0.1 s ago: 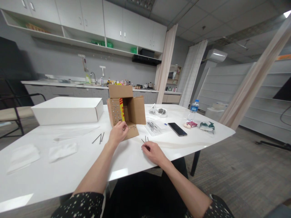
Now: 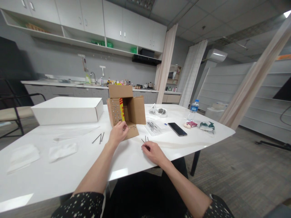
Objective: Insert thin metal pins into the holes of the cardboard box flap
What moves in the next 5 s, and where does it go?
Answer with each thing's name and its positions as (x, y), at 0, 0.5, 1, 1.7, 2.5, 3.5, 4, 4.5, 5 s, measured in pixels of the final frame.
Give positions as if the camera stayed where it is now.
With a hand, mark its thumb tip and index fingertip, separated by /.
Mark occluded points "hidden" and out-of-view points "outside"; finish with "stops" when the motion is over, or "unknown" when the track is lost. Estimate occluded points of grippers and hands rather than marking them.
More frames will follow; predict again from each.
left hand: (127, 127)/(127, 128) (127, 128)/(126, 129) (128, 128)/(127, 129) (129, 130)/(129, 131) (129, 130)/(129, 131) (127, 129)/(127, 129) (125, 130)/(126, 131) (132, 133)/(132, 133) (136, 140)/(139, 138)

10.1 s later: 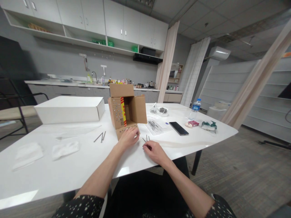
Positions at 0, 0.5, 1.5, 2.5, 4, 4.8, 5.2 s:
left hand: (137, 135)/(138, 136) (144, 139)/(144, 139) (144, 138)/(142, 140) (143, 140)/(141, 144) (145, 142)/(144, 144) (143, 140)/(144, 140) (142, 140)/(143, 140)

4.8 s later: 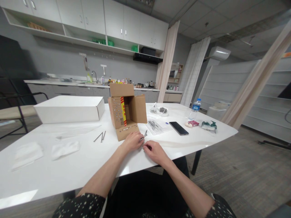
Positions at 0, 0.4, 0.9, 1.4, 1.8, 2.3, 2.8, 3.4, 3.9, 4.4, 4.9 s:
left hand: (143, 140)/(144, 140) (142, 140)/(143, 140) (141, 140)/(143, 140) (141, 139)/(141, 139) (140, 138)/(140, 138) (141, 132)/(141, 134) (138, 132)/(139, 134) (139, 132)/(139, 134) stops

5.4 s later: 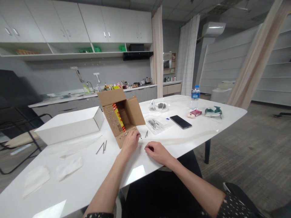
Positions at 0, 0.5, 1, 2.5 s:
thin metal pin: (140, 137) (140, 140) (140, 140) (126, 130)
left hand: (138, 136)/(140, 136) (140, 137)/(142, 136) (141, 140)/(143, 140) (126, 132)/(128, 131)
right hand: (147, 149)/(146, 153) (147, 149)/(145, 152) (147, 148)/(145, 151) (141, 138)/(141, 142)

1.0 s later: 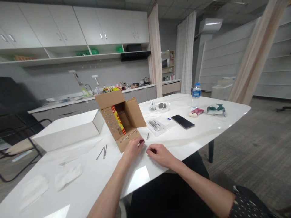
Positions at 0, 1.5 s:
thin metal pin: (141, 143) (127, 133)
left hand: (143, 142)/(145, 142) (127, 134)/(129, 134)
right hand: (149, 151)/(147, 155) (143, 140)/(143, 144)

